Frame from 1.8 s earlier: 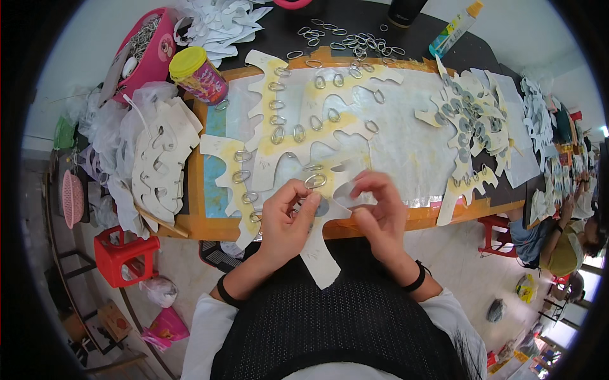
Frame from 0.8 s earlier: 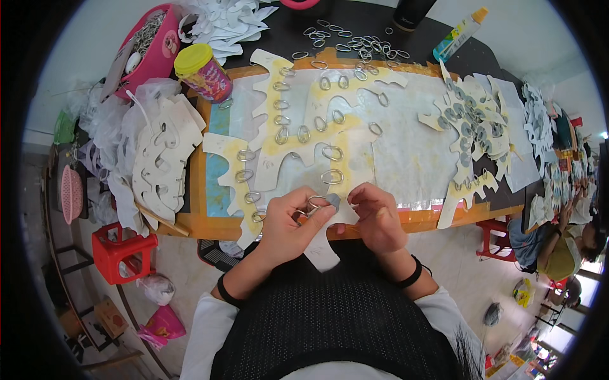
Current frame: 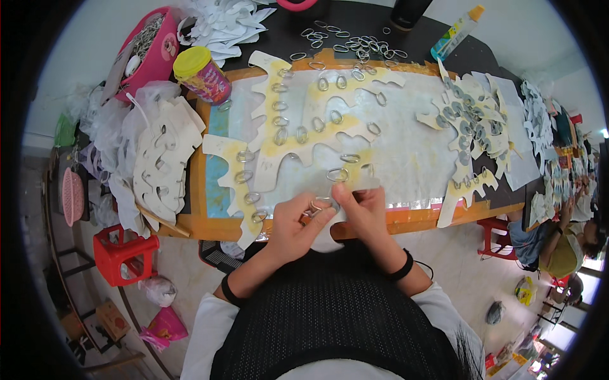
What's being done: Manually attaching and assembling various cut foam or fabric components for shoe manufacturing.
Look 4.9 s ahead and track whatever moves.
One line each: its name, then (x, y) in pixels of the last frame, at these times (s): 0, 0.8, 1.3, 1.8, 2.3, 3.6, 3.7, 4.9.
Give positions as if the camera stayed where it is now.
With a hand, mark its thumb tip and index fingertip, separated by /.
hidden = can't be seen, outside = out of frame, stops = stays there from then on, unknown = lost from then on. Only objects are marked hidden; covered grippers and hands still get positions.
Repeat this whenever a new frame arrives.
cream shoe panel with grey tabs and metal rings: (343, 199) (348, 204) (338, 200) (348, 184) (324, 189) (301, 180) (301, 180) (325, 205)
left hand: (332, 212)/(324, 211) (325, 222)/(327, 211) (322, 207)/(316, 211) (330, 244)/(327, 240) (331, 192)/(332, 185) (320, 197)/(317, 178) (320, 196)/(316, 177) (324, 259)/(331, 240)
right hand: (335, 186)/(331, 176) (346, 198)/(345, 183) (367, 200)/(343, 186) (384, 172)/(360, 171) (389, 200)/(390, 155) (345, 188)/(345, 182) (345, 188)/(345, 182) (356, 200)/(357, 194)

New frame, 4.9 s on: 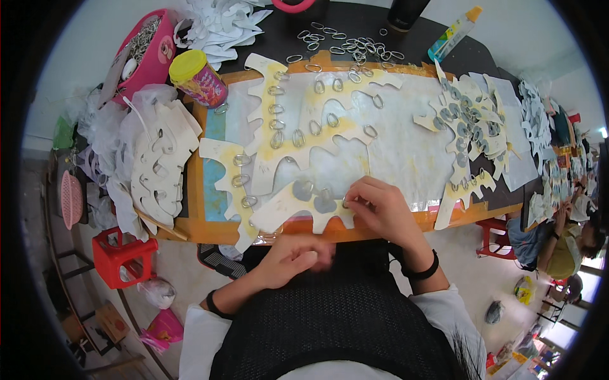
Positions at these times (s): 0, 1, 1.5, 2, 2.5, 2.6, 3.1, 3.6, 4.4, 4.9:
left hand: (322, 260)/(328, 242) (341, 209)/(341, 207) (339, 212)/(344, 206) (337, 214)/(345, 203) (338, 204)/(349, 192) (339, 202)/(348, 189) (328, 202)/(342, 191) (328, 206)/(333, 198) (323, 225)/(337, 210) (323, 226)/(336, 209)
right hand: (353, 201)/(354, 196) (362, 214)/(354, 200) (365, 220)/(360, 206) (366, 222)/(357, 207) (360, 215)/(360, 200) (360, 215)/(359, 199) (364, 220)/(348, 203) (355, 214)/(345, 194) (353, 224)/(352, 209) (353, 227)/(350, 208)

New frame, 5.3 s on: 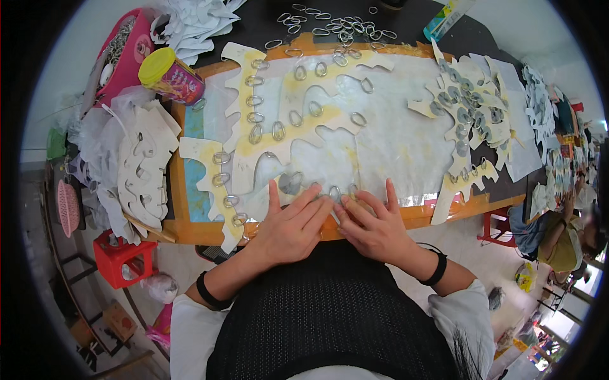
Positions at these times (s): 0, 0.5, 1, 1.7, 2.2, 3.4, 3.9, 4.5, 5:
cream shoe panel with grey tabs and metal rings: (312, 199) (314, 194) (311, 193) (289, 187) (306, 192) (300, 186) (299, 176) (318, 177) (305, 173)
left hand: (317, 222)/(330, 198) (320, 218)/(333, 198) (324, 225)/(325, 219) (302, 189)/(317, 193) (317, 212)/(326, 199) (316, 214)/(310, 201) (315, 218)/(314, 196) (322, 203)/(315, 199) (312, 194)/(306, 196)
right hand: (347, 225)/(340, 205) (355, 189)/(354, 171) (340, 188)/(346, 181) (332, 200)/(326, 199) (333, 197)/(329, 198) (331, 204)/(326, 190) (327, 194)/(335, 188) (332, 195)/(352, 167) (343, 184)/(344, 169)

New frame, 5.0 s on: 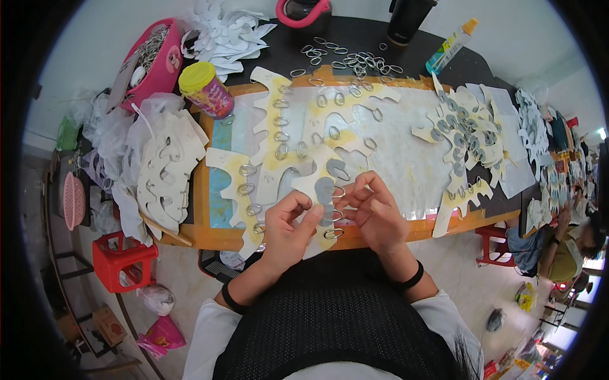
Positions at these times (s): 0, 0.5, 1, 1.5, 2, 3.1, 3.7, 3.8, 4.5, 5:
cream shoe panel with grey tabs and metal rings: (319, 191) (326, 192) (338, 193) (322, 182) (324, 180) (342, 190) (335, 195) (330, 194) stops
left hand: (325, 210)/(319, 212) (326, 212)/(321, 212) (323, 232)/(330, 201) (329, 222)/(329, 206) (333, 219)/(321, 190) (357, 226)/(366, 204) (354, 226)/(357, 222) (354, 226)/(355, 225) (351, 228)/(361, 222) (353, 221)/(359, 214)
right hand: (354, 201)/(354, 188) (334, 204)/(341, 211) (355, 184)/(351, 193) (353, 200)/(348, 193) (347, 217)/(349, 207) (374, 217)/(375, 211) (376, 231)/(374, 220) (377, 228)/(373, 216) (382, 234)/(374, 219) (376, 236)/(370, 220)

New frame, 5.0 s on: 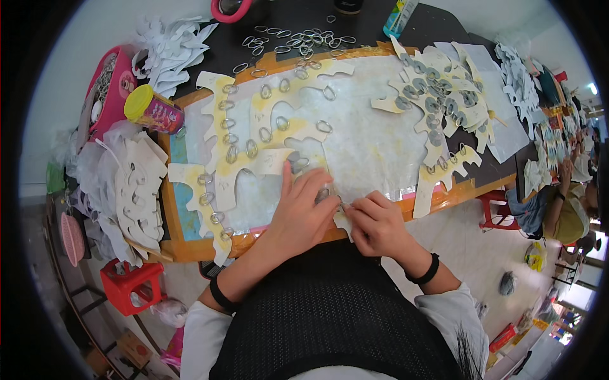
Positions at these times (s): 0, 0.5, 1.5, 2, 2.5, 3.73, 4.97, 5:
left hand: (332, 209)/(337, 201) (326, 219)/(330, 214) (322, 215)/(326, 209) (325, 207)/(333, 190) (323, 220)/(330, 205) (321, 218)/(323, 203) (318, 210)/(320, 201) (319, 210)/(321, 200)
right hand: (360, 221)/(350, 205) (356, 218)/(348, 203) (358, 217)/(352, 200) (345, 222)/(348, 201) (346, 222)/(346, 201) (344, 226)/(340, 211) (338, 217)/(339, 195) (338, 218)/(339, 195)

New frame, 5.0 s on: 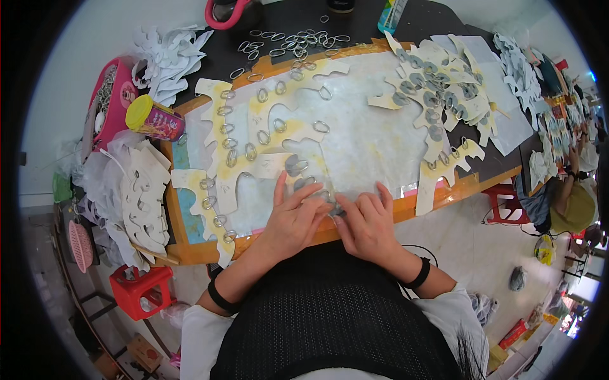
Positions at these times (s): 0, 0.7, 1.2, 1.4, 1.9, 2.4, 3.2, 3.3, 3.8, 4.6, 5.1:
left hand: (322, 210)/(324, 200) (324, 227)/(333, 217) (325, 227)/(333, 215) (322, 229)/(333, 215) (333, 228)/(331, 205) (326, 226)/(326, 207) (310, 208)/(317, 194) (308, 203)/(315, 189) (313, 215)/(322, 204) (307, 202)/(313, 199) (300, 209)/(313, 203)
right hand: (342, 218)/(342, 195) (341, 229)/(346, 220) (348, 204)/(350, 188) (342, 209)/(345, 197) (329, 217)/(342, 175) (331, 215)/(337, 169) (333, 196)/(331, 172) (330, 204)/(326, 190) (327, 218)/(332, 222) (322, 220)/(326, 215) (333, 218)/(331, 216)

